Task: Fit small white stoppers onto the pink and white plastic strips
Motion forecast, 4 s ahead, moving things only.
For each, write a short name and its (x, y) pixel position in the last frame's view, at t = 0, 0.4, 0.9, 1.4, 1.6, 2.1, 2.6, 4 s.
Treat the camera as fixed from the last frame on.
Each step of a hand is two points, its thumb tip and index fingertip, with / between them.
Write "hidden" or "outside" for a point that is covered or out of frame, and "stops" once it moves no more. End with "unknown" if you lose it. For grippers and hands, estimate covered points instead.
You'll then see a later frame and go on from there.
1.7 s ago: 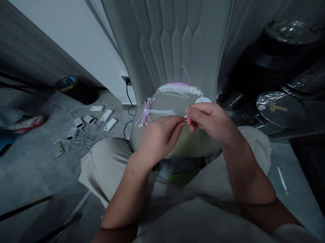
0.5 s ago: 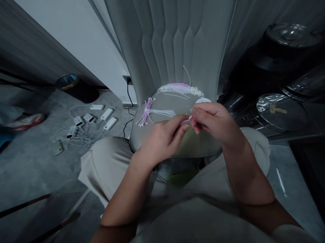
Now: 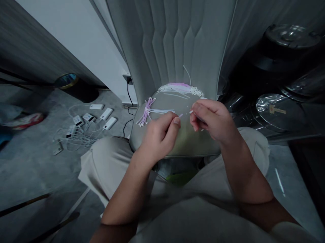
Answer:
pink plastic strip: (180, 116) (182, 117) (183, 120) stops
small white stopper: (191, 112) (189, 112) (185, 117) (188, 119) (186, 120) (186, 121) (185, 122) (189, 119)
left hand: (179, 120)/(179, 130) (180, 122)/(187, 122) (182, 124)/(187, 129) (182, 125)/(188, 128) (184, 126)/(188, 130) (184, 126)/(189, 130) (183, 127)/(188, 132) (182, 125)/(188, 126)
right hand: (191, 102)/(194, 123) (190, 104)/(192, 124) (184, 113)/(189, 129) (189, 112)/(190, 130) (185, 117)/(190, 132) (184, 117)/(189, 132) (183, 120)/(188, 133) (192, 111)/(194, 132)

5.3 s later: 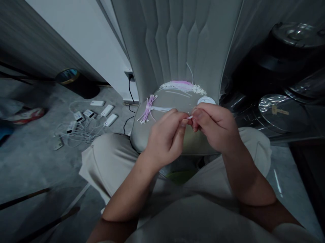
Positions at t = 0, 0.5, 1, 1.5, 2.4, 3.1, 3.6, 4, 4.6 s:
pink plastic strip: (188, 118) (187, 118) (187, 117) (189, 117) (183, 119) (181, 122) (180, 123) (180, 123) (185, 123)
left hand: (187, 123)/(192, 126) (187, 122)/(193, 126) (187, 121)/(191, 125) (186, 124)/(189, 127) (191, 121)/(191, 119) (187, 119)/(188, 124) stops
right hand: (192, 110)/(197, 130) (189, 112)/(196, 129) (188, 112)/(196, 128) (190, 114)/(206, 130) (191, 110)/(199, 130) (192, 111)/(201, 130) (192, 115)/(202, 132) (192, 117)/(201, 133) (192, 118)/(202, 132)

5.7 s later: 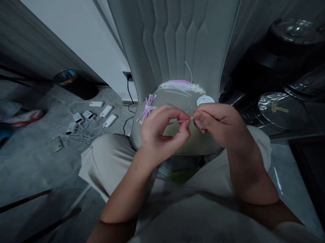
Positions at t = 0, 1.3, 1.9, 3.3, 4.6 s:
pink plastic strip: (182, 121) (182, 121) (183, 116) (172, 125) (167, 137)
small white stopper: (192, 118) (193, 119) (198, 111) (196, 121) (197, 121)
left hand: (186, 122)/(187, 124) (189, 120)/(189, 124) (191, 120)/(188, 109) (194, 125)/(195, 125) (198, 128)/(197, 122)
right hand: (193, 114)/(205, 132) (193, 114)/(205, 132) (200, 101)/(208, 126) (198, 125)/(196, 133) (194, 110)/(199, 135)

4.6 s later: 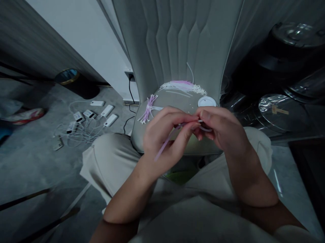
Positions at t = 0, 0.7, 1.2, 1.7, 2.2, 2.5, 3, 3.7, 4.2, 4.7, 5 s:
left hand: (201, 128)/(200, 122) (197, 123)/(199, 122) (198, 124)/(201, 122) (201, 126)/(200, 124) (201, 127)/(201, 125) (197, 125)/(200, 124) (200, 128)/(199, 124) (198, 126)/(201, 127) (195, 125)/(199, 125) (196, 126)/(197, 125) (209, 136)/(206, 127)

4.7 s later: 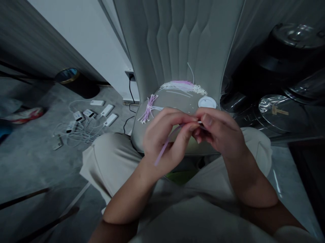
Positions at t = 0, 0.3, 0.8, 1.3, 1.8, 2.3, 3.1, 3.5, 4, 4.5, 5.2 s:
pink plastic strip: (169, 140) (171, 142) (171, 142) (169, 139) (169, 140) (168, 141) (174, 140) (176, 140) (176, 139) (175, 138) (173, 126)
left hand: (197, 126)/(199, 125) (210, 136)/(207, 127) (200, 128)/(203, 126) (196, 123)/(199, 123) (195, 124)/(201, 125) (195, 124)/(199, 125) (192, 124)/(192, 134) (191, 124)/(193, 133) (190, 123)/(191, 132) (193, 122)/(192, 132) (191, 121)/(187, 123)
right hand: (200, 113)/(199, 134) (201, 110)/(200, 134) (198, 113)/(201, 136) (197, 112)/(197, 134) (196, 115)/(197, 134) (197, 114)/(198, 134) (197, 113)/(198, 136) (198, 115)/(199, 137) (195, 118)/(200, 137) (191, 119)/(194, 137) (196, 112)/(197, 133)

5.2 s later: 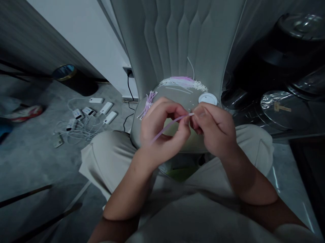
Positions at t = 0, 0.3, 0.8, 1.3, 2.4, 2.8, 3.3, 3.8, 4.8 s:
pink plastic strip: (172, 123) (171, 123) (170, 125) (169, 124) (171, 123) (170, 123) (167, 119) (169, 116) (171, 116)
left hand: (191, 117)/(187, 120) (190, 120)/(189, 122) (190, 121)/(188, 123) (193, 120)/(190, 120) (191, 120)/(189, 121) (192, 120)/(190, 122) (192, 116)/(185, 120) (200, 114)/(187, 118) (198, 116)/(188, 120)
right hand: (196, 108)/(198, 130) (195, 111)/(199, 132) (194, 112)/(201, 133) (195, 110)/(200, 131) (195, 111)/(202, 131) (194, 112)/(202, 132) (194, 117)/(195, 133) (194, 121)/(195, 131) (195, 121)/(198, 133)

